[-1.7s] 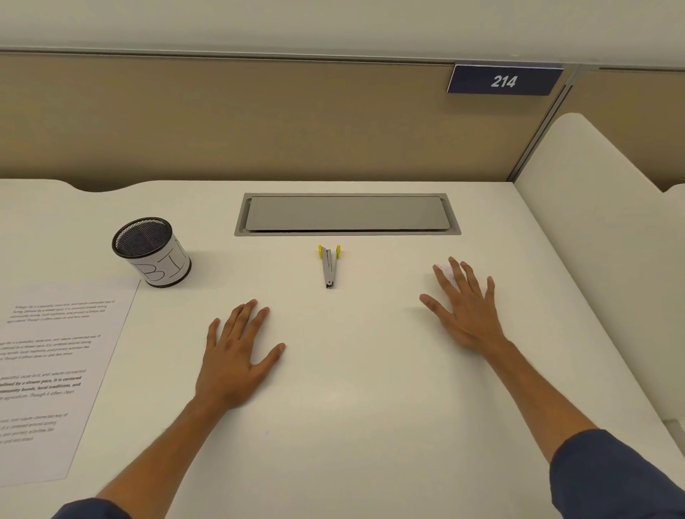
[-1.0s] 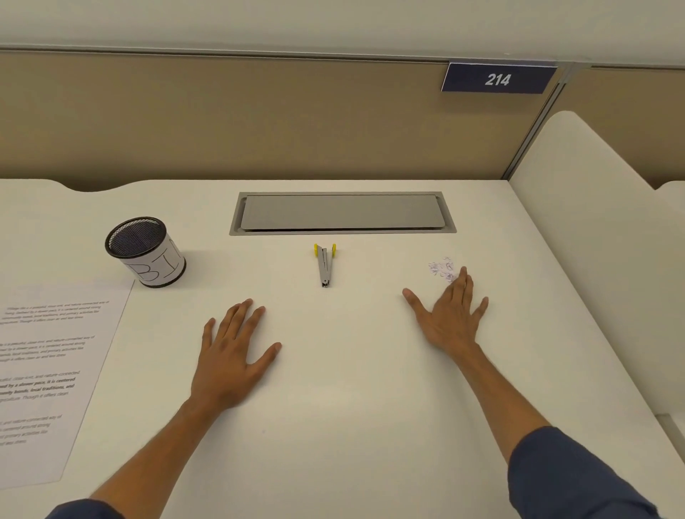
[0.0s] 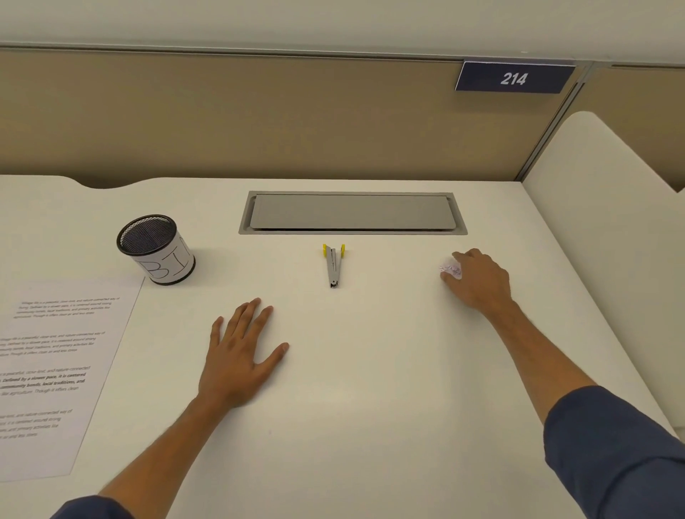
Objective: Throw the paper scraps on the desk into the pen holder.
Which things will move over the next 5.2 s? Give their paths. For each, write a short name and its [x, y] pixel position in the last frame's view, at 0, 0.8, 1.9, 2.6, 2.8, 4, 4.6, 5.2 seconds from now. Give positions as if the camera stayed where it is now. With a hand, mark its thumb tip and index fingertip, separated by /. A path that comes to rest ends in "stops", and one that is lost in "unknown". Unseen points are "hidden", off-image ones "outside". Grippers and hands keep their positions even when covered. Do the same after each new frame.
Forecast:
small white paper scraps: [453, 269] [439, 269] [331, 220] [146, 209] [134, 234] hidden hidden hidden
right hand: [448, 271]/[456, 259] [445, 270]/[442, 272] [330, 221]/[326, 216] [148, 214]/[151, 212] [144, 223]/[139, 231] [149, 221]/[132, 219] [140, 230]/[144, 222] [246, 279]/[243, 281]

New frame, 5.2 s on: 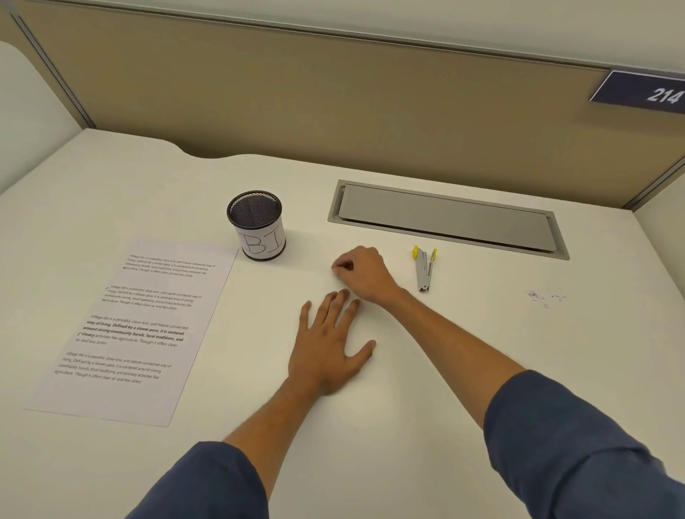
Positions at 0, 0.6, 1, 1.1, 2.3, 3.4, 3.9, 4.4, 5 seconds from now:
right hand: [340, 269]/[333, 270] [341, 261]/[337, 266] [336, 269]/[331, 269] [338, 271]/[333, 271] [312, 210]/[304, 207] [311, 263]/[307, 257] [276, 200]/[269, 209] [294, 207]/[291, 210] [493, 291]/[488, 283]

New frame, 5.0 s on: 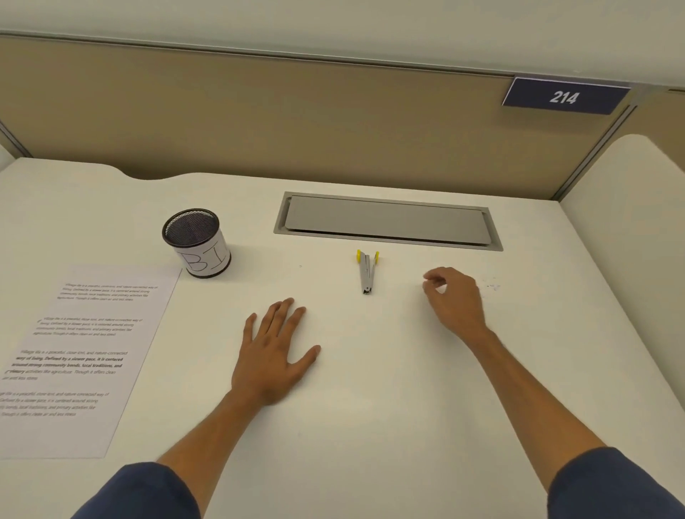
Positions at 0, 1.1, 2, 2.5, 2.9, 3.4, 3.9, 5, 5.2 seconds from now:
small white paper scraps: [488, 284] [488, 284] [477, 287] [473, 286] [473, 286] [485, 280] [418, 249] [184, 218] hidden
right hand: [429, 286]/[425, 279] [510, 295]/[500, 274] [486, 294]/[496, 306] [482, 285]/[477, 289] [487, 293]/[477, 291] [486, 281]/[483, 278] [417, 247]/[414, 245] [189, 215]/[194, 223] [198, 222]/[186, 219]

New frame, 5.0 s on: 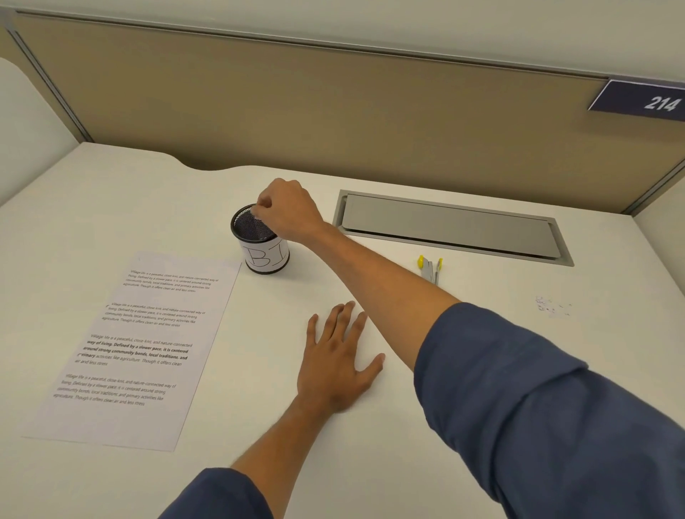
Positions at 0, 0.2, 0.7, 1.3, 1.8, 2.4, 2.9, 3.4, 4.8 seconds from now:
right hand: [261, 210]/[264, 218] [269, 218]/[257, 214] [264, 208]/[258, 208] [422, 252]/[418, 249] [532, 313]/[534, 291] [554, 309]/[555, 300] [568, 316]/[567, 313] [564, 316]/[564, 323] [557, 298]/[553, 296]

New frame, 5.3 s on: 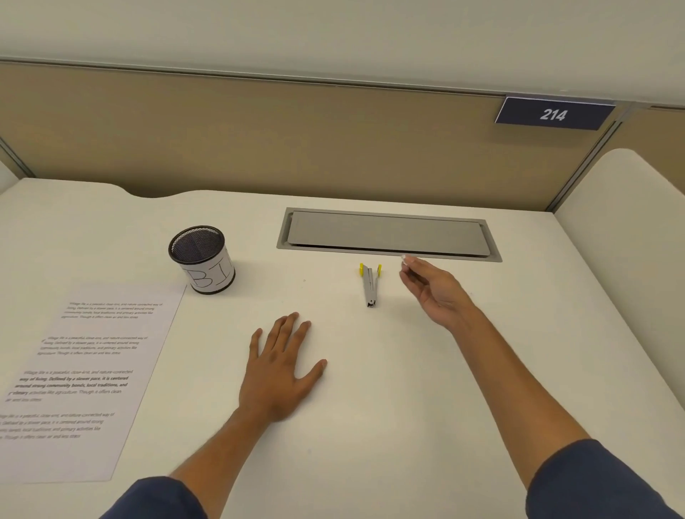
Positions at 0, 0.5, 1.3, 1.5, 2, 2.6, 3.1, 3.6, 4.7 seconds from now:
small white paper scraps: [404, 260] [252, 233] hidden hidden hidden hidden hidden hidden hidden
right hand: [402, 260]/[398, 258] [255, 235]/[249, 235] [202, 233]/[196, 238] [191, 230]/[199, 234] [203, 241]/[198, 237] [320, 278]/[314, 278] [304, 282]/[305, 284] [288, 290]/[291, 295] [283, 294]/[282, 296]

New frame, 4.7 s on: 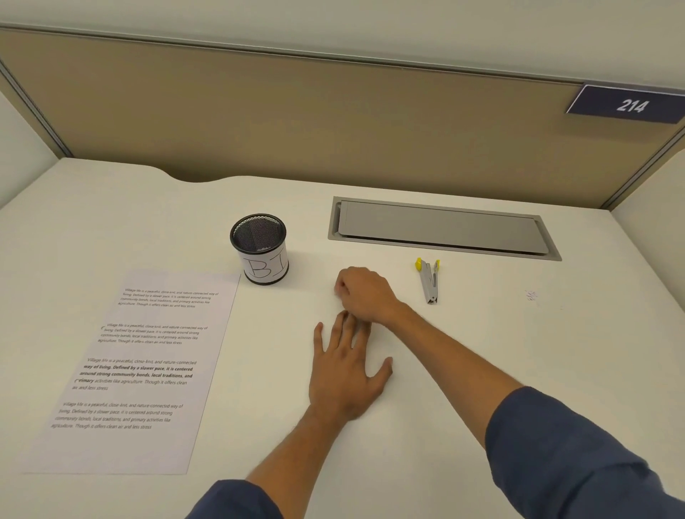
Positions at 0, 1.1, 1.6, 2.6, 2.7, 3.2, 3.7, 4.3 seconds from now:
right hand: [344, 287]/[342, 290] [329, 218]/[327, 217] [404, 266]/[403, 264] [548, 305]/[545, 293] [546, 302]/[540, 293] [545, 299]/[536, 300] [546, 300]/[539, 303] [550, 291]/[544, 291]

